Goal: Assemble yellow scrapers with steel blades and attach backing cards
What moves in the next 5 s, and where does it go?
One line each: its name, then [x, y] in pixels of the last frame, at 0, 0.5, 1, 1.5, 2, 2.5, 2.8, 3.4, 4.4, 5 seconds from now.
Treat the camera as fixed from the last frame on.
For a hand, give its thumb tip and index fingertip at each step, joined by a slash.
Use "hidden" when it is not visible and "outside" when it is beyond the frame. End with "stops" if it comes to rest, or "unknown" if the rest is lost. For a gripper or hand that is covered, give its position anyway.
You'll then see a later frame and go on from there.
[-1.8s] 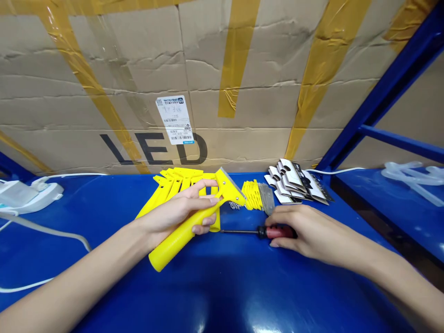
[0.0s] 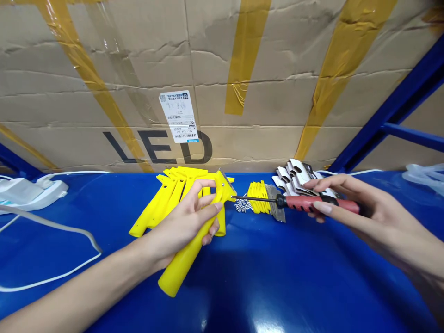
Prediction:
yellow scraper with steel blade: [198, 233] [201, 237] [200, 237] [202, 236] [201, 234] [203, 237] [203, 236] [201, 236] [198, 231] [192, 226]
red and black screwdriver: [295, 203] [291, 198] [288, 200] [290, 199] [282, 199] [288, 199] [287, 197] [288, 197] [284, 197] [274, 192]
left hand: [228, 203]/[220, 190] [228, 205]/[219, 194] [225, 204]/[218, 192] [226, 204]/[219, 191] [223, 203]/[217, 190] [226, 205]/[219, 190] [226, 204]/[218, 190] [227, 204]/[218, 190] [222, 201]/[214, 188] [217, 195]/[207, 182]
right hand: [313, 200]/[311, 190] [313, 190]/[310, 190] [322, 190]/[311, 185] [324, 188]/[320, 191] [317, 195]/[310, 187] [320, 189]/[316, 190] [319, 192]/[314, 190] [320, 194]/[315, 190] [313, 196]/[307, 194] [292, 200]/[288, 187]

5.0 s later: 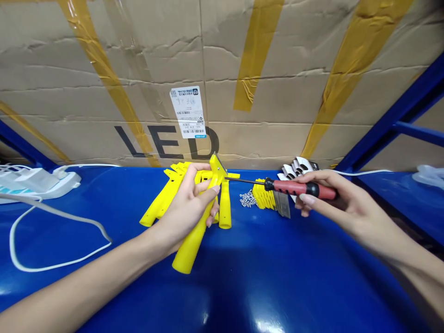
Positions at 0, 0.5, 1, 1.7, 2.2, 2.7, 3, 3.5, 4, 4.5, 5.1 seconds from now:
yellow scraper with steel blade: [201, 215] [204, 223] [205, 225] [203, 215] [204, 218] [204, 220] [202, 218] [205, 216] [207, 221] [204, 216] [207, 221]
red and black screwdriver: [281, 186] [300, 179] [293, 184] [280, 179] [281, 183] [285, 180] [281, 178] [281, 180] [287, 183] [279, 180] [284, 184]
left hand: [226, 186]/[216, 174] [227, 192]/[223, 180] [230, 195]/[225, 183] [227, 186]/[217, 176] [229, 187]/[216, 178] [233, 190]/[219, 176] [229, 188]/[216, 174] [228, 188]/[216, 174] [230, 190]/[220, 177] [226, 189]/[218, 178] [230, 192]/[222, 180]
right hand: [299, 193]/[295, 181] [317, 184]/[318, 173] [306, 189]/[311, 177] [318, 177]/[312, 165] [320, 169]/[313, 176] [321, 173]/[318, 172] [315, 175]/[313, 170] [317, 179]/[309, 165] [329, 167]/[320, 177] [311, 181]/[306, 173] [319, 170]/[310, 174]

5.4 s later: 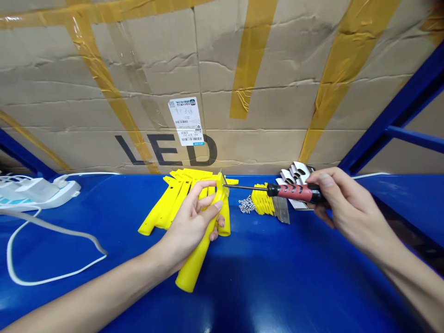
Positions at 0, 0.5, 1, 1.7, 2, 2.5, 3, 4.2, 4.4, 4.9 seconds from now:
yellow scraper with steel blade: [205, 230] [200, 223] [204, 226] [203, 227] [203, 224] [203, 225] [201, 222] [206, 229] [205, 226] [201, 222]
red and black screwdriver: [282, 191] [276, 185] [280, 189] [279, 191] [278, 187] [277, 191] [276, 186] [282, 195] [279, 194] [282, 200]
left hand: [227, 198]/[220, 187] [225, 195]/[215, 183] [228, 194]/[218, 186] [225, 195]/[217, 185] [226, 194]/[216, 183] [225, 194]/[217, 185] [224, 193]/[215, 179] [229, 200]/[220, 184] [232, 198]/[220, 182] [225, 195]/[222, 175]
right hand: [317, 176]/[309, 183] [306, 192]/[305, 173] [315, 177]/[307, 183] [317, 176]/[313, 185] [314, 177]/[311, 182] [310, 177]/[302, 185] [306, 189]/[306, 178] [295, 186]/[297, 196] [292, 193]/[293, 197] [287, 204]/[278, 208]

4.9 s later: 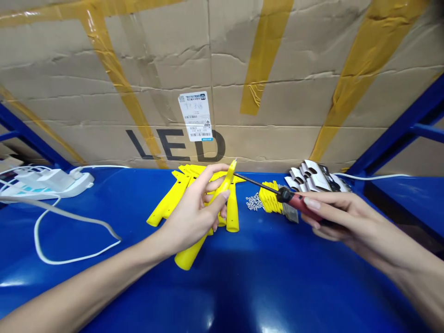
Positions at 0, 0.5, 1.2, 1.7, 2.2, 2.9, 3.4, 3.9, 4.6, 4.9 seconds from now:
yellow scraper with steel blade: [210, 216] [153, 201] [171, 209] [236, 198] [255, 205] [243, 207] [249, 185] [247, 170] [283, 187] [298, 194]
red and black screwdriver: [293, 199] [263, 199] [280, 218] [295, 240] stops
black and white backing card: hidden hidden hidden hidden hidden [324, 188] [316, 171] [295, 198] [294, 208] [295, 195]
left hand: [236, 191]/[232, 171] [203, 181]/[208, 159] [204, 186]/[205, 170] [258, 176]/[250, 163] [276, 188]/[265, 170] [268, 187]/[258, 173] [249, 164]/[262, 166] [240, 152]/[242, 152] [273, 177]/[263, 159] [261, 169]/[257, 159]
right hand: [299, 202]/[288, 206] [261, 195]/[254, 205] [269, 221]/[267, 200] [301, 250]/[277, 239] [325, 191]/[318, 168] [322, 192]/[313, 181] [316, 187]/[322, 183] [299, 197]/[301, 207] [290, 218]/[284, 194] [293, 200]/[289, 189]

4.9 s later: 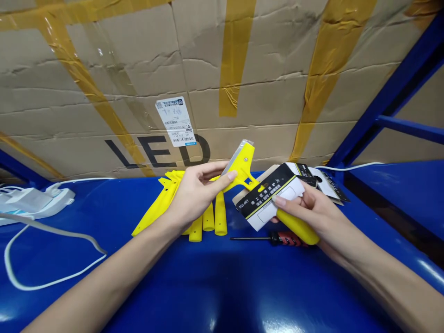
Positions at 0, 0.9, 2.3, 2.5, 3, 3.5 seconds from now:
yellow scraper with steel blade: [267, 196] [179, 168] [90, 212] [94, 211] [86, 209] [65, 218]
black and white backing card: [269, 196] [204, 137] [114, 194] [114, 193] [100, 193] [91, 190]
left hand: [239, 172]/[236, 162] [179, 170]/[205, 170] [108, 210]/[110, 202] [107, 209]/[116, 197] [108, 202]/[109, 188] [139, 210]/[153, 198]
right hand: [271, 200]/[269, 188] [209, 135]/[213, 128] [130, 188]/[136, 183] [129, 187]/[134, 182] [109, 188]/[115, 193] [215, 200]/[212, 204]

